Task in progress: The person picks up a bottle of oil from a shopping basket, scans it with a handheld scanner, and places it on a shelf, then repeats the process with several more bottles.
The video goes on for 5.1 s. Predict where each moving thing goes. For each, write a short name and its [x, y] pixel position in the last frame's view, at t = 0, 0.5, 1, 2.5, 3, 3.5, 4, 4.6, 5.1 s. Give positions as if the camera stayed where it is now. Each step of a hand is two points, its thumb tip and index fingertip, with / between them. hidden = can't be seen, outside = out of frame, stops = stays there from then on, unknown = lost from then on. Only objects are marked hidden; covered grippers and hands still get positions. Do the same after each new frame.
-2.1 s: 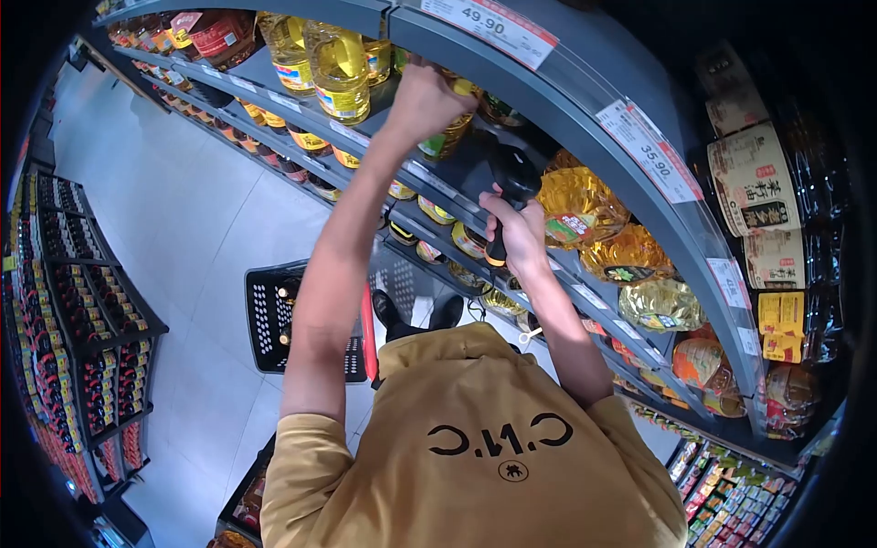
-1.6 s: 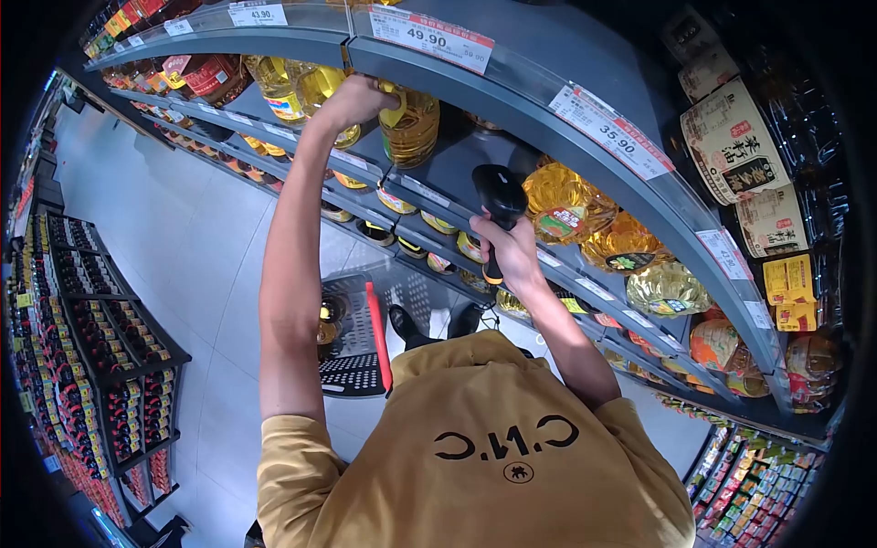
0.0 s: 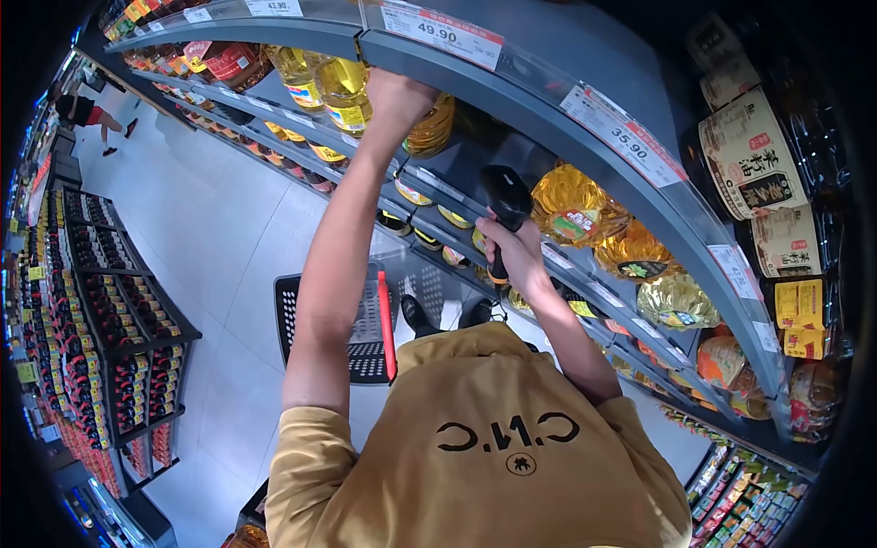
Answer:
green-label oil bottle: [432, 126] [426, 124] [440, 136] [398, 118] [400, 118] [399, 117] [393, 113] [389, 116] [386, 114]
left hand: [436, 71]/[428, 56] [427, 71]/[429, 60] [447, 76]/[436, 62] [435, 92]/[399, 45] [442, 88]/[403, 42] [443, 86]/[407, 43] [429, 82]/[403, 49] [428, 70]/[405, 47] [424, 79]/[397, 52]

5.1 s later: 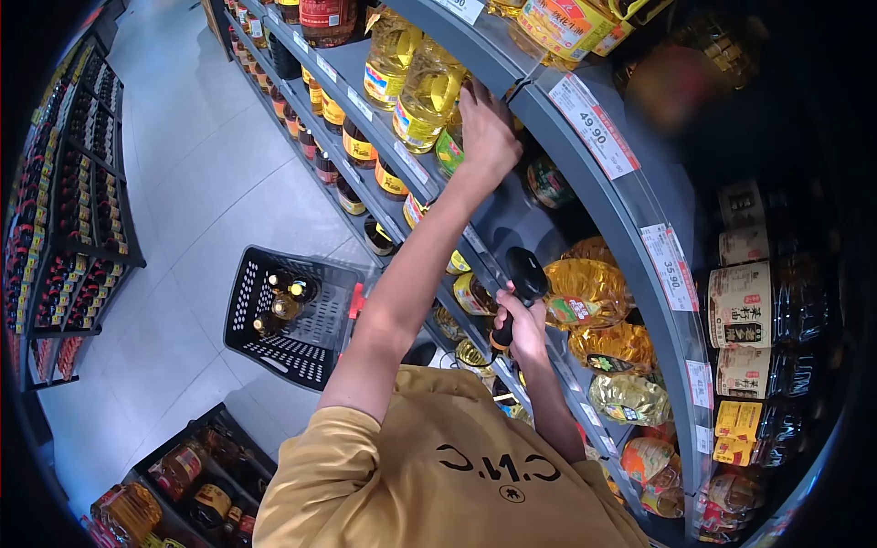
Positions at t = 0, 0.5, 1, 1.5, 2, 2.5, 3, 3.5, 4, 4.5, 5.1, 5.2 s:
green-label oil bottle: [454, 145] [455, 143] [461, 136] [462, 134] [461, 134] [483, 136] stops
black handheld barcode scanner: [522, 282] [517, 280] [522, 283] [519, 287] [518, 289] [517, 291] [485, 334] [439, 360] [388, 390] [386, 387] [399, 372] [397, 370]
black shopping basket with red handle: [292, 315] [292, 315] [292, 315] [292, 315] [292, 315] [292, 315] [292, 315] [295, 316] [294, 312] [290, 309] [267, 306] [263, 306]
left hand: [513, 136]/[505, 100] [520, 124]/[513, 79] [529, 118]/[526, 77] [527, 122]/[520, 77] [526, 127]/[520, 84] [511, 226]/[515, 194] [399, 347]/[393, 333] [366, 355]/[353, 341] [368, 362]/[355, 343] [353, 359]/[343, 347] [315, 354]/[306, 345] [308, 353]/[299, 346]
right hand: [500, 294]/[508, 288] [496, 291]/[503, 283] [498, 294]/[507, 286] [496, 299]/[505, 290] [495, 301]/[502, 292] [494, 305]/[499, 299] [469, 356]/[471, 353] [428, 382]/[433, 365] [371, 408]/[389, 388] [371, 408]/[387, 385] [389, 396]/[399, 376] [386, 392]/[396, 373]

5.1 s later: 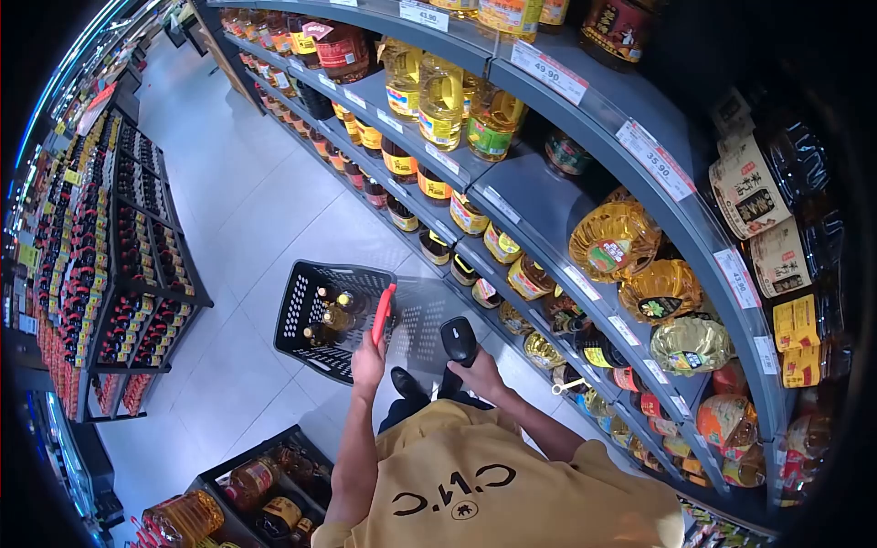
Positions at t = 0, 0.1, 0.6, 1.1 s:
black handheld barcode scanner: [459, 342] [456, 341] [416, 342] [362, 341]
black shopping basket with red handle: [336, 319] [332, 319] [312, 318] [309, 321]
left hand: [381, 340]/[372, 334] [374, 340]/[365, 335] [340, 340]/[331, 337] [329, 355]/[323, 349]
right hand: [451, 365]/[459, 347] [448, 362]/[456, 345] [405, 363]/[414, 349] [354, 359]/[363, 361]

